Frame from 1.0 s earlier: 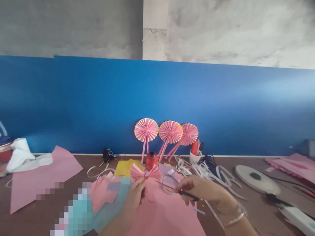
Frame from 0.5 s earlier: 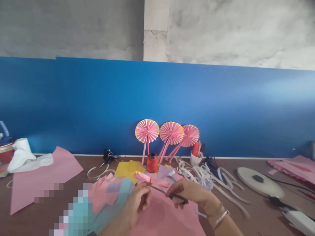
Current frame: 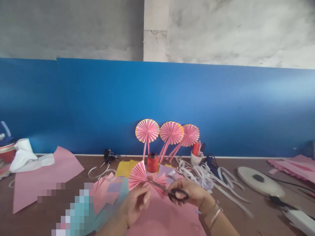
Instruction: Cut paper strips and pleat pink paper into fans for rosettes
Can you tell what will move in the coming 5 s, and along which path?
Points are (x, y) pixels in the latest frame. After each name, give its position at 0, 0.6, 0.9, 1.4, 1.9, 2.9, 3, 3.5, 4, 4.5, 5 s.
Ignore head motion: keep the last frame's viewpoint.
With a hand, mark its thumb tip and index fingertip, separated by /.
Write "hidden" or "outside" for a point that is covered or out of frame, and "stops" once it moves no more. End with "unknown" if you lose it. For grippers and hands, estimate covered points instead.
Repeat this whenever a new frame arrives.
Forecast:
pink pleated paper fan: (147, 180) (147, 182) (147, 182) (151, 187) (152, 188) (149, 184) (149, 184) (150, 181) (149, 175) (145, 177) (146, 177)
black-handled scissors: (168, 191) (166, 190) (166, 191) (170, 193) (170, 194) (180, 176) (183, 183) (185, 184) stops
left hand: (150, 185)/(147, 191) (148, 181)/(143, 187) (149, 181)/(143, 188) (152, 186)/(150, 189) (154, 190)/(157, 189) (150, 181)/(151, 186) (150, 181)/(150, 188) (152, 183)/(148, 192) (146, 184)/(146, 176) (146, 179)/(145, 182) (148, 179)/(147, 181)
right hand: (176, 196)/(167, 196) (173, 198)/(165, 193) (174, 200)/(166, 194) (174, 202)/(168, 194) (173, 201)/(164, 194) (181, 180)/(178, 179) (187, 184)/(185, 184) (156, 194)/(156, 198) (162, 182)/(160, 187) (155, 188)/(154, 197) (157, 188)/(151, 182)

